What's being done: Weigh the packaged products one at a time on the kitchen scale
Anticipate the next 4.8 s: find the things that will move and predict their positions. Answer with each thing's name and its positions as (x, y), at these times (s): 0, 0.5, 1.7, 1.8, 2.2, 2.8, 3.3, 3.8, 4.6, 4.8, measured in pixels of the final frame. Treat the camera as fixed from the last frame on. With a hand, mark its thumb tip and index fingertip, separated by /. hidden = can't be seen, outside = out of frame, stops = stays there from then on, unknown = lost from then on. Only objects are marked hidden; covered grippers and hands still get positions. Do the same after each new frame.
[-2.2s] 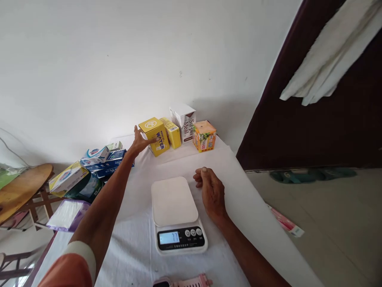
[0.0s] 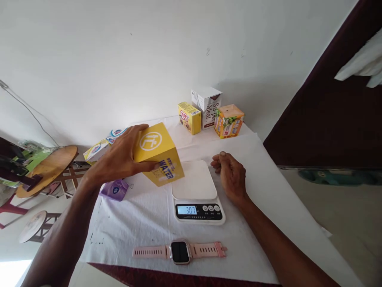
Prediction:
yellow WATER box: (158, 155) (141, 162) (133, 157) stops
slim yellow cartoon snack box: (189, 117) (189, 117) (193, 116) (190, 116) (186, 115) (185, 160) (187, 163) (145, 196) (131, 191) (131, 191)
left hand: (157, 164)/(150, 128) (140, 162)/(128, 145) (204, 115)/(192, 104) (197, 116)/(190, 105) (187, 116)/(178, 111) (179, 168)/(172, 154) (192, 178)/(176, 149) (140, 209)/(135, 188) (148, 190)/(143, 167) (216, 160)/(206, 131)
right hand: (223, 150)/(213, 161) (224, 151)/(213, 161) (224, 150)/(217, 163) (223, 150)/(217, 164) (224, 150)/(216, 163) (221, 151)/(213, 163) (219, 152)/(212, 164) (214, 155)/(210, 164) (217, 153)/(212, 164) (220, 152)/(216, 165)

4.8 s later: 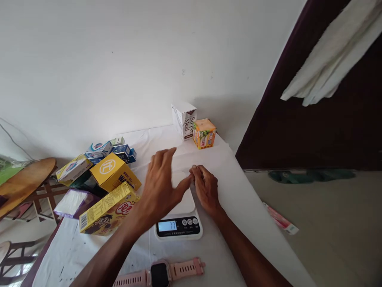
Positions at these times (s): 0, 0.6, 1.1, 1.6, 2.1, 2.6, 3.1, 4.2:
orange tissue pack: (204, 133) (206, 131) (178, 151) (167, 186) (170, 183) (161, 196) (38, 277) (67, 242)
left hand: (188, 175)/(179, 148) (214, 135)/(202, 123) (176, 158)/(170, 135) (160, 197)/(163, 166) (181, 203)/(157, 162) (158, 214)/(145, 183) (31, 281)/(16, 256) (152, 254)/(147, 220)
right hand: (195, 165)/(192, 177) (197, 165)/(194, 176) (195, 167)/(192, 175) (193, 168)/(191, 174) (189, 170)/(190, 175) (187, 173)/(188, 175) (185, 177)/(187, 177) (186, 167)/(189, 170)

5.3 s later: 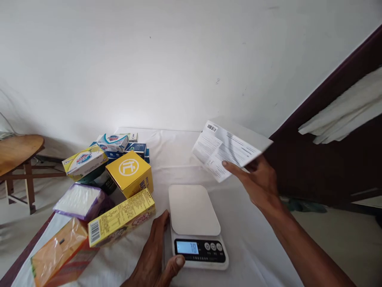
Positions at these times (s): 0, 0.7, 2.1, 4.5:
orange tissue pack: (61, 254) (61, 254) (61, 254) (51, 237)
white Super Meal box: (230, 148) (215, 197) (152, 135) (154, 139)
right hand: (223, 162)/(236, 155) (214, 237)/(227, 199) (147, 147)/(161, 141) (77, 246)/(87, 192)

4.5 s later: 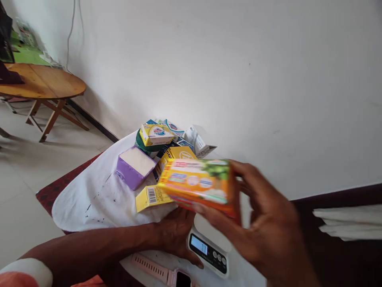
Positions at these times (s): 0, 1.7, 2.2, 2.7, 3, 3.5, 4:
orange tissue pack: (199, 186) (235, 181) (223, 157) (225, 155) stops
white Super Meal box: (199, 142) (199, 142) (199, 142) (199, 142) (201, 140) (244, 193) (249, 220)
right hand: (197, 201)/(216, 167) (234, 184)/(240, 186) (226, 158)/(230, 160) (224, 151)/(237, 151) (198, 145)/(208, 148) (248, 202)/(264, 204) (247, 239)/(270, 236)

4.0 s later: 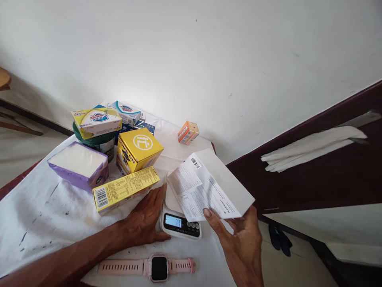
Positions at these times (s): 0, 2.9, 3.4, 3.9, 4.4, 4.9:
white Super Meal box: (209, 187) (210, 127) (208, 128) (203, 129) stops
left hand: (165, 236)/(167, 185) (152, 210)/(166, 186) (151, 207)/(168, 185) (160, 228)/(166, 188) (164, 241)/(166, 189) unknown
right hand: (205, 207)/(226, 195) (193, 132)/(209, 132) (204, 133)/(209, 133) (198, 137)/(215, 135) (157, 146)/(168, 135) (142, 173)/(171, 148)

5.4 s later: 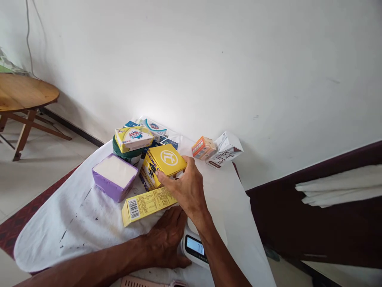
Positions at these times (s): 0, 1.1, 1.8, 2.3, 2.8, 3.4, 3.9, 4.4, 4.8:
yellow WATER box: (164, 165) (235, 213) (252, 214) (265, 170) (249, 157) (245, 158) (242, 161) stops
slim yellow cartoon snack box: (149, 205) (149, 205) (149, 205) (149, 205) (149, 205) (149, 205) (149, 205) (173, 196) (225, 211)
left hand: (188, 266)/(193, 214) (186, 265)/(192, 210) (168, 232)/(185, 212) (174, 234)/(182, 229) (174, 238)/(184, 214) (176, 241)/(191, 217) (175, 240)/(186, 228) (175, 242)/(188, 225) (171, 240)/(188, 226)
right hand: (158, 171)/(177, 158) (243, 227)/(271, 203) (240, 226)/(263, 220) (251, 173)/(273, 181) (234, 160)/(251, 165) (238, 158)/(248, 160) (170, 205)/(168, 169) (186, 203)/(188, 190) (232, 220)/(236, 211)

